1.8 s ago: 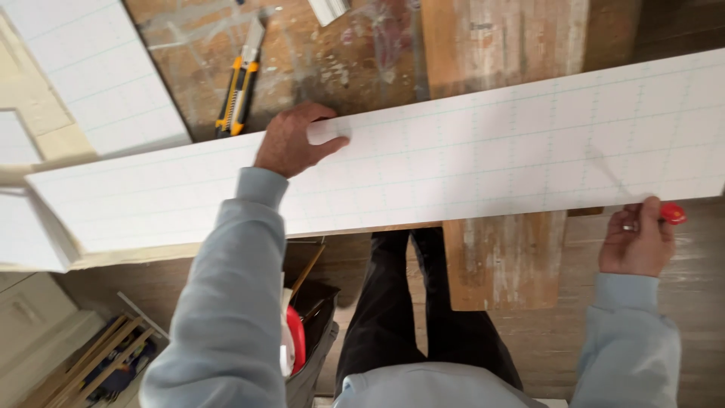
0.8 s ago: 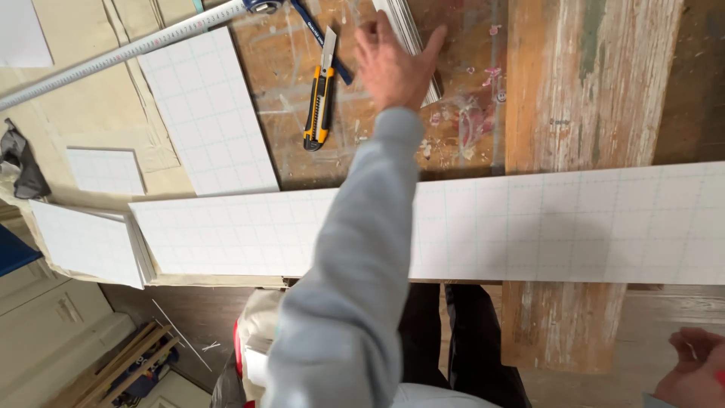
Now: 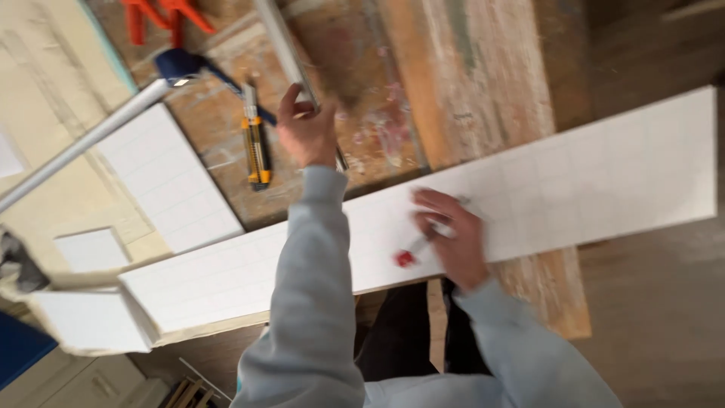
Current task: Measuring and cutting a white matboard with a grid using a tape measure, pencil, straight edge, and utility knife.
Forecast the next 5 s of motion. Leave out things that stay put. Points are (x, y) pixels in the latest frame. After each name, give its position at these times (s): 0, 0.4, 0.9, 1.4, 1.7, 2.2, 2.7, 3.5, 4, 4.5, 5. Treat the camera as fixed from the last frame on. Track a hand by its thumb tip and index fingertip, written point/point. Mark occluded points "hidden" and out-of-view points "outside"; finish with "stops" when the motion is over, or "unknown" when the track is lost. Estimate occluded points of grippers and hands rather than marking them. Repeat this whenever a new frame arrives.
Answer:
black pencil with red topper: (431, 232) (437, 232) (538, 361) (541, 358) (547, 349) (547, 346) (548, 339) (543, 347) (545, 346) (549, 346) (549, 342)
metal straight edge: (290, 62) (361, 129) (485, 232) (492, 250) (495, 250) (493, 248) (490, 243) (496, 235) (497, 239) stops
left hand: (328, 103)/(297, 85) (404, 190)/(375, 158) (452, 175)/(440, 141) (496, 190)/(486, 160) (498, 193)/(490, 163) (497, 189)/(490, 161) (496, 183)/(490, 157) (495, 181)/(489, 155) (496, 180)/(489, 154) (497, 181)/(487, 159) (509, 202)/(495, 166)
right hand: (419, 218)/(421, 194) (421, 218)/(426, 186) (534, 351)/(542, 330) (537, 359)/(545, 336) (537, 354)/(547, 335) (536, 350)/(545, 335) (537, 343)/(546, 332) (527, 344)/(541, 344) (527, 338)/(541, 344) (531, 335)/(545, 344) (532, 332)/(545, 339)

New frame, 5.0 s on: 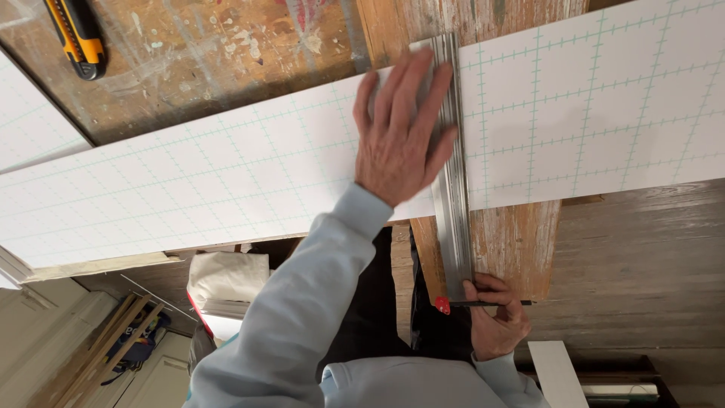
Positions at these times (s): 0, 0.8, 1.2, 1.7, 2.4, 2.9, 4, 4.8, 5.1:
yellow and black utility knife: (74, 28) (74, 28) (74, 28) outside (592, 312) (530, 270) (510, 270) (514, 270) (516, 269)
black pencil with red topper: (481, 304) (506, 301) (242, 29) (181, 7) stops
metal straight edge: (451, 176) (445, 165) (469, 216) (547, 73) (449, 185) (460, 174) (461, 169) (460, 158) (461, 156)
left hand: (458, 128)/(442, 68) (452, 185)/(446, 99) (485, 174)/(480, 110) (462, 168)/(445, 97) (458, 216)/(448, 113) (471, 207)/(450, 89) (467, 202)/(456, 87) (476, 212)/(462, 88) (480, 211)/(463, 86)
right hand: (467, 285)/(480, 294) (491, 279)/(506, 285) (290, 16)/(293, 9) (145, 17)/outside (522, 295)/(529, 279) (511, 285)/(524, 255) (481, 264)/(505, 248) stops

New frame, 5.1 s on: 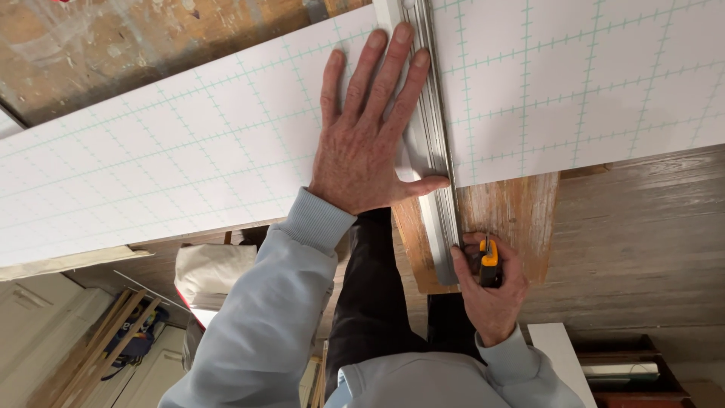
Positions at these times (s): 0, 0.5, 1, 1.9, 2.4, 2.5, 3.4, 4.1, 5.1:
yellow and black utility knife: (489, 258) (491, 257) (491, 254) (491, 252) (493, 252) (494, 252) (492, 242) (465, 232) (467, 164)
left hand: (449, 197)/(421, 57) (451, 190)/(418, 56) (452, 189)/(416, 54) (453, 189)/(421, 55) (449, 189)/(419, 51) (452, 191)/(417, 50) (441, 187)/(413, 49) (437, 186)/(414, 52) (444, 198)/(408, 63)
right hand: (457, 252)/(481, 236) (458, 252)/(483, 236) (456, 249)/(479, 234) (455, 247)/(476, 232) (457, 247)/(483, 231) (457, 247)/(482, 231) (462, 247)/(487, 224) (457, 246)/(474, 213) (462, 182)/(485, 140)

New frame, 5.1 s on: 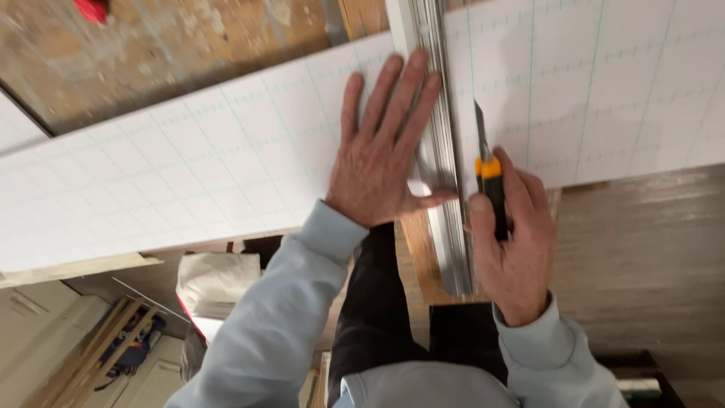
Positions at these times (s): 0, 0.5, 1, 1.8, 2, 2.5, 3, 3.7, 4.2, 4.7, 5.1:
yellow and black utility knife: (489, 176) (464, 103) (457, 104) (457, 105) (457, 105) (459, 102) (459, 101) (482, 235) (479, 229) (477, 228) (503, 200)
metal straight edge: (439, 150) (436, 143) (432, 145) (433, 145) (433, 145) (433, 143) (433, 142) (441, 133) stops
left hand: (460, 208)/(430, 77) (456, 198)/(429, 76) (451, 194)/(427, 80) (452, 196)/(427, 82) (452, 196)/(428, 82) (452, 196)/(432, 82) (450, 194)/(430, 79) (465, 186)/(430, 54) (466, 179)/(431, 47) (458, 180)/(428, 48) (450, 175)/(427, 49)
right hand: (481, 192)/(504, 151) (454, 128)/(474, 79) (448, 131)/(471, 81) (448, 130)/(470, 84) (447, 132)/(468, 86) (447, 129)/(469, 82) (451, 128)/(469, 80) (476, 251)/(490, 217) (474, 246)/(488, 213) (472, 245)/(486, 211) (490, 227)/(516, 186)

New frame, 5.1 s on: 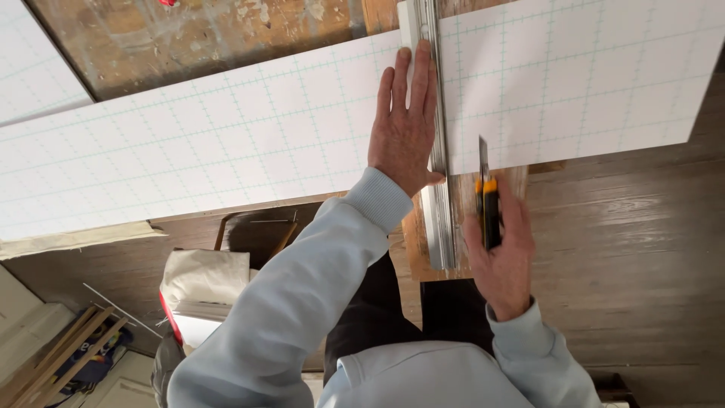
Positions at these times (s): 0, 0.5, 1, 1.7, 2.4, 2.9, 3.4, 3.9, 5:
yellow and black utility knife: (487, 193) (458, 69) (448, 57) (449, 78) (451, 132) (456, 203) (469, 133) (449, 61) (451, 157)
right hand: (475, 217)/(498, 182) (454, 101)/(468, 47) (446, 95)/(460, 39) (450, 115)/(459, 63) (452, 163)/(461, 118) (459, 229)/(466, 192) (467, 163)/(481, 115) (451, 94)/(460, 40) (451, 187)/(458, 145)

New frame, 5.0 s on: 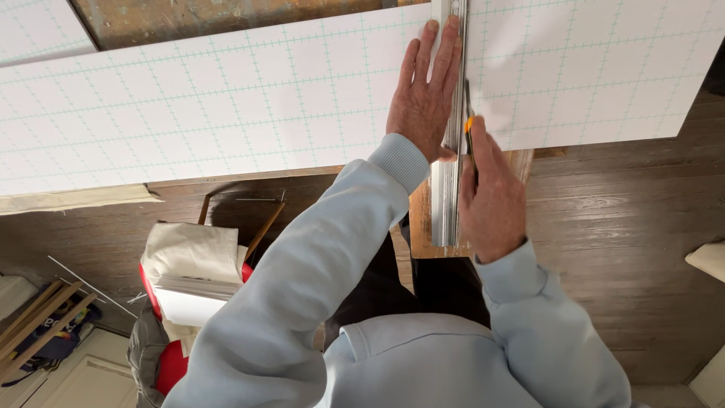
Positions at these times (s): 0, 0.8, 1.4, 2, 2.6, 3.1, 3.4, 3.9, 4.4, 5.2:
yellow and black utility knife: (469, 129) (490, 71) (475, 54) (468, 117) (467, 215) (481, 38) (477, 55) (467, 146) (472, 232) (472, 84)
right hand: (466, 161)/(479, 116) (483, 104)/(501, 50) (474, 90)/(487, 39) (466, 149)/(479, 105) (466, 238)/(477, 201) (478, 74)/(496, 20) (474, 89)/(490, 36) (466, 177)/(477, 132) (472, 254)/(480, 218) (474, 112)/(484, 68)

